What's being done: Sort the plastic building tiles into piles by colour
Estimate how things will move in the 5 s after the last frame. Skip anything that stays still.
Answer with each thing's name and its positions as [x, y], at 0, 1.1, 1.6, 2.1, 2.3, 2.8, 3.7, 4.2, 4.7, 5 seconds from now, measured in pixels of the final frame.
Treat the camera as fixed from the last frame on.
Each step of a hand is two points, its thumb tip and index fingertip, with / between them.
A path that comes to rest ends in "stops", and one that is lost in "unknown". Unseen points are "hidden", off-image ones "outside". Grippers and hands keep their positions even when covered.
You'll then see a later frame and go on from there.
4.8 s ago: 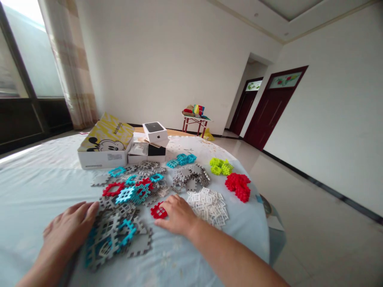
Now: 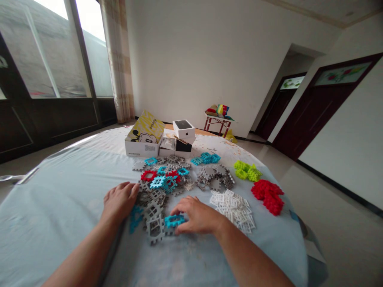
blue frame tile: [175, 221] [195, 161] hidden hidden hidden hidden hidden hidden hidden hidden
grey frame tile: [179, 220] [179, 220] [183, 224] [195, 199] [210, 176] hidden hidden hidden hidden hidden
grey arch frame tile: [156, 229] [156, 229] [156, 229] [156, 229] [156, 229] [156, 229] [168, 220] [218, 169] hidden hidden
white window insert: hidden hidden hidden hidden hidden hidden hidden hidden [216, 197] [222, 205]
right hand: [176, 235]/[171, 220] [196, 163]/[192, 159] [182, 241]/[180, 221] [196, 205]/[191, 194] [209, 179]/[206, 171] [199, 189]/[195, 181] [171, 235]/[169, 208] [214, 169]/[217, 161] [214, 197]/[212, 192] [218, 208]/[214, 202]

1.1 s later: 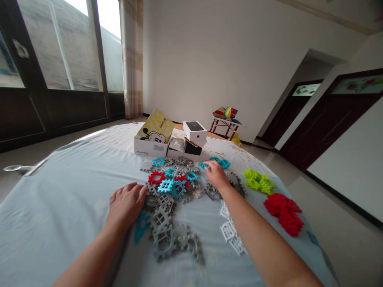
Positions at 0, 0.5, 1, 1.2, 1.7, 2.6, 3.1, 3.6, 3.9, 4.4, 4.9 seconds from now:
grey frame tile: [193, 246] [197, 241] [210, 212] [224, 185] hidden hidden hidden hidden hidden hidden hidden
grey arch frame tile: [164, 242] [164, 242] [164, 242] [164, 242] [164, 242] [177, 232] [231, 177] hidden hidden hidden hidden
white window insert: hidden hidden hidden hidden hidden hidden hidden [228, 207] [234, 219] hidden hidden
solid grey square tile: hidden [182, 235] [182, 235] [182, 235] [182, 235] [182, 235] [182, 235] [182, 235] [182, 235] [182, 235] [191, 233]
right hand: [207, 168]/[202, 163] [192, 259]/[190, 234] [207, 216]/[202, 204] [221, 188]/[218, 178] [211, 198]/[207, 189] [180, 251]/[179, 218] [227, 177]/[230, 168] [225, 208]/[222, 201] [230, 221]/[225, 214] [221, 224]/[217, 219] [191, 253]/[189, 222]

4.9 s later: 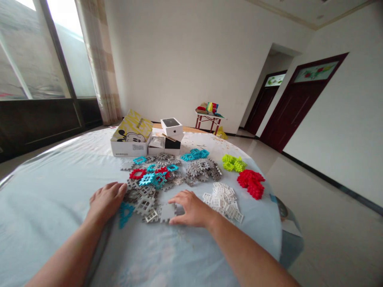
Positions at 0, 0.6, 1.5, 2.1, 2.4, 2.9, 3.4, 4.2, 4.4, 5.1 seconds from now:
solid grey square tile: [169, 212] [176, 198] [173, 194] [192, 172] [205, 163] hidden hidden hidden hidden hidden
grey toothed tile: hidden hidden [162, 206] [157, 202] [157, 198] [158, 196] [188, 172] hidden hidden hidden
red frame tile: [138, 174] [138, 174] [138, 174] [138, 174] [138, 174] [138, 174] [138, 174] [138, 174] [138, 174] [118, 175]
solid red tile: [162, 171] [162, 171] [162, 171] [162, 171] [162, 171] [162, 171] [162, 171] [162, 171] [159, 173] [122, 225]
blue window tile: [147, 179] [147, 179] [147, 179] [147, 179] [147, 179] [147, 179] [147, 179] [147, 179] [146, 180] [119, 186]
bunch of mostly grey tiles: [163, 160] [163, 160] [163, 160] [163, 160] [163, 160] [163, 160] [163, 160] [161, 161] [161, 161] [152, 176]
left hand: [125, 185]/[125, 186] [127, 185]/[125, 186] [141, 186]/[143, 181] [159, 197]/[158, 198] [157, 195]/[156, 196] [158, 192]/[154, 198] [146, 185]/[149, 187] [120, 180]/[126, 179] [120, 180]/[126, 179] [115, 179]/[125, 177]
right hand: [169, 227]/[167, 204] [177, 212]/[173, 191] [175, 207]/[172, 184] [192, 180]/[189, 166] [203, 165]/[204, 154] [171, 198]/[169, 188] [193, 170]/[193, 168] [163, 162]/[170, 158] [160, 164]/[166, 161] [162, 166]/[161, 164]

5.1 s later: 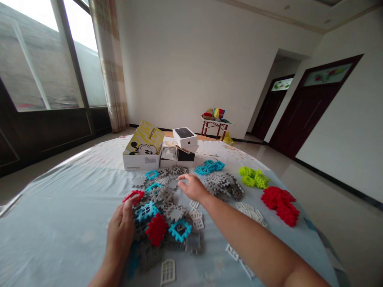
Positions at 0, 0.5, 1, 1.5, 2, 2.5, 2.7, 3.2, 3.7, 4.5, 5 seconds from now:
blue arch frame tile: [180, 230] [180, 230] [180, 230] [180, 230] [180, 230] [180, 230] [180, 230] [180, 230] [180, 230] outside [227, 245]
small blue frame tile: [152, 175] [152, 175] [152, 175] [152, 175] [152, 175] [154, 182] [156, 186] [159, 196] [165, 192] stops
red frame tile: [134, 196] [123, 196] [123, 196] [123, 196] [123, 196] [123, 196] [123, 196] [123, 196] [142, 203] [139, 200] [139, 200]
bunch of mostly grey tiles: [169, 195] [169, 188] [159, 205] [161, 209] [162, 208] [162, 208] [162, 208] [162, 222] [166, 221] stops
left hand: [131, 202]/[141, 197] [131, 204]/[140, 200] [127, 205]/[137, 201] [126, 203]/[136, 199] [146, 194]/[148, 187] [163, 173]/[159, 172] [163, 174]/[159, 172] [159, 185]/[163, 183] [136, 197]/[140, 193] [121, 196]/[129, 193] [121, 197]/[130, 195]
right hand: [180, 183]/[178, 180] [167, 171]/[173, 168] [165, 196]/[163, 188] [176, 208]/[175, 198] [217, 215]/[206, 207] [226, 215]/[218, 209] [224, 217]/[216, 210] [225, 216]/[218, 210] [225, 221]/[219, 217] outside/[188, 256] [217, 258]/[211, 213]

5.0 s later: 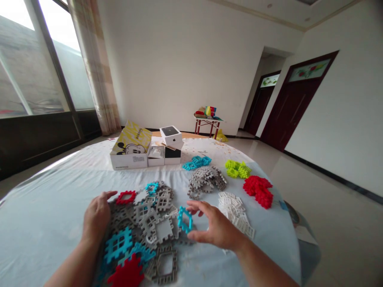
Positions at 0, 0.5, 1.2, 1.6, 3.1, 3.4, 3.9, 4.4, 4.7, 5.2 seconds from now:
blue arch frame tile: [185, 220] [189, 161] [186, 165] hidden hidden hidden hidden hidden hidden hidden
small blue frame tile: [152, 188] [152, 188] [152, 188] [152, 188] [152, 188] [152, 188] [152, 188] [153, 190] [154, 189] [188, 162]
right hand: [190, 238]/[188, 202] [189, 164]/[193, 159] [184, 165]/[192, 161] [184, 163]/[188, 161] [193, 168]/[192, 165] [193, 163]/[192, 163] [192, 168]/[191, 168] [158, 191]/[154, 185] [154, 194]/[152, 184] [187, 163]/[190, 157]

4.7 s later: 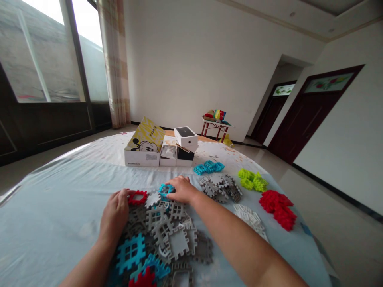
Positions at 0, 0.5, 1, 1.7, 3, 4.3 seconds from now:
small blue frame tile: [166, 191] [200, 165] hidden hidden hidden hidden
small solid grey tile: [153, 199] [153, 199] [153, 199] [208, 183] hidden hidden
grey square panel tile: [179, 242] [179, 242] [179, 242] [179, 242] [179, 242] [194, 232]
right hand: [167, 196]/[164, 185] [201, 167]/[203, 161] [169, 196]/[162, 192] [205, 179]/[201, 178] [193, 235]/[191, 212] [203, 243]/[197, 220]

